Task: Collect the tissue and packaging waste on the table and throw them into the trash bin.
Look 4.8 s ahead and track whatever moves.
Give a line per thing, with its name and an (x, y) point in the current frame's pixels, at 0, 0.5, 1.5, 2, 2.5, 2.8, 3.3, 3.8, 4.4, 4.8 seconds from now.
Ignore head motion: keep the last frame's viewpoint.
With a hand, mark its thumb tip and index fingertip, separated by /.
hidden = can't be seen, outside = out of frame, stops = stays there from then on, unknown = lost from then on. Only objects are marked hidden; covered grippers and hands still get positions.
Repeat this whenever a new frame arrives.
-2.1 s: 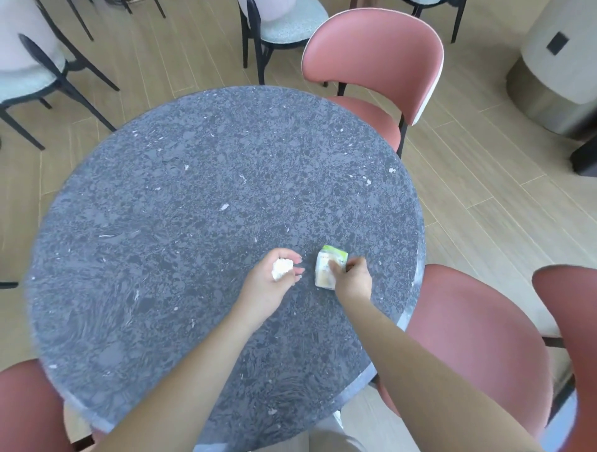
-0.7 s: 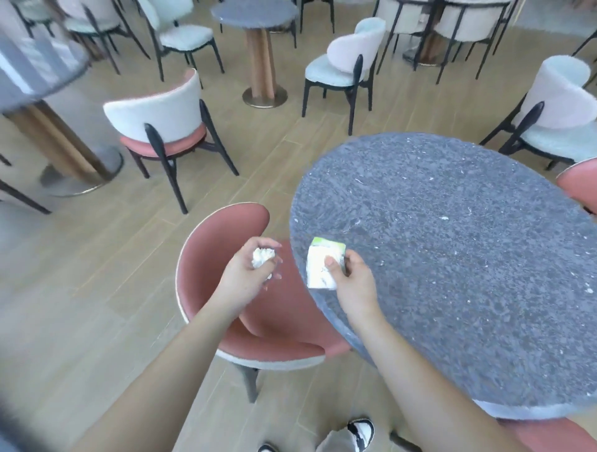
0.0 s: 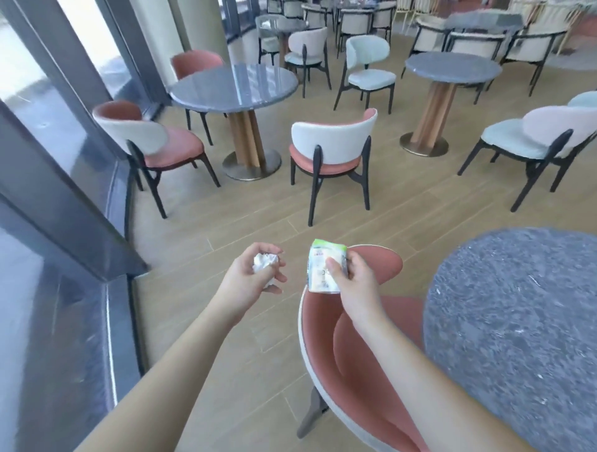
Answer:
crumpled white tissue: (266, 264) (190, 226) (187, 153) (225, 118) (289, 111) (338, 113) (394, 106) (444, 100) (533, 104) (591, 105)
green and white tissue packet: (326, 267) (245, 226) (231, 159) (262, 131) (314, 133) (357, 139) (408, 129) (453, 118) (549, 123) outside
left hand: (276, 260)/(281, 255) (199, 224)/(203, 218) (193, 155)/(197, 151) (229, 122)/(232, 115) (291, 114)/(296, 111) (339, 117)/(345, 114) (395, 111)/(401, 106) (445, 106)/(452, 99) (533, 109)/(544, 102) (590, 109)/outside
right hand: (328, 260)/(329, 258) (245, 219)/(247, 222) (232, 154)/(234, 153) (262, 126)/(268, 128) (316, 128)/(320, 132) (359, 135)/(362, 139) (412, 125)/(414, 129) (458, 114)/(457, 119) (555, 122)/(548, 125) outside

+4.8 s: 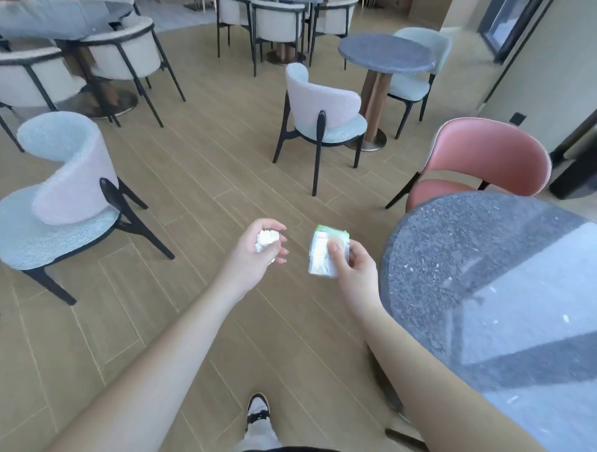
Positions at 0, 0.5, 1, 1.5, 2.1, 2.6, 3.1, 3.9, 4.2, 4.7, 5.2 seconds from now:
crumpled white tissue: (268, 240) (280, 153) (324, 104) (346, 76) (380, 52) (411, 46) (425, 43) (481, 40) (510, 42) (555, 45) outside
green and white tissue packet: (328, 252) (330, 171) (365, 113) (381, 85) (403, 69) (443, 58) (448, 55) (495, 53) (515, 58) (559, 56) outside
left hand: (274, 244)/(284, 232) (286, 159)/(294, 145) (327, 109)/(335, 98) (348, 81)/(355, 74) (382, 57)/(389, 49) (412, 49)/(419, 45) (426, 46)/(433, 42) (481, 42)/(487, 40) (510, 44)/(517, 43) (558, 44)/(561, 44) outside
right hand: (333, 244)/(330, 252) (334, 163)/(332, 170) (369, 106)/(365, 113) (384, 84)/(381, 84) (407, 65)/(404, 73) (447, 54)/(443, 60) (452, 52)/(449, 55) (497, 53)/(495, 51) (519, 56)/(515, 58) (564, 53)/(560, 57) outside

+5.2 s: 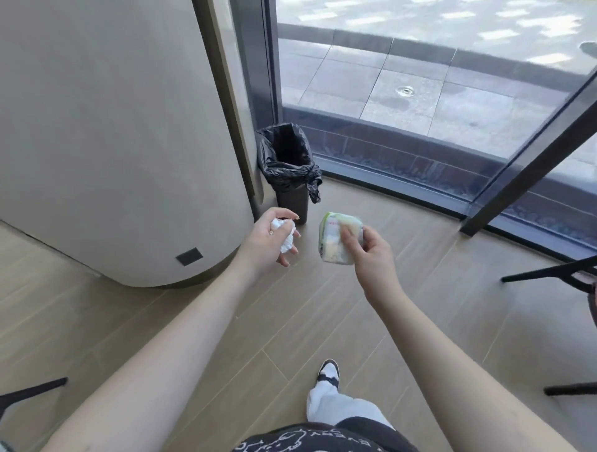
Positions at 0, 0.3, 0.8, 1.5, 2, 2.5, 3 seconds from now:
crumpled white tissue: (284, 232) (292, 169) (270, 114) (274, 75) (278, 72) hidden hidden
green and white tissue packet: (340, 239) (344, 175) (312, 118) (306, 73) (306, 67) (302, 71) (291, 73)
left hand: (292, 223)/(299, 220) (299, 160)/(305, 159) (276, 106)/(281, 106) (270, 68)/(282, 66) (282, 77)/(280, 64) (272, 77)/(271, 76) (265, 79)/(267, 77)
right hand: (343, 231)/(339, 235) (346, 167)/(343, 173) (313, 112)/(310, 114) (307, 68)/(305, 70) (306, 61)/(305, 65) (304, 67)/(302, 70) (293, 66)/(295, 68)

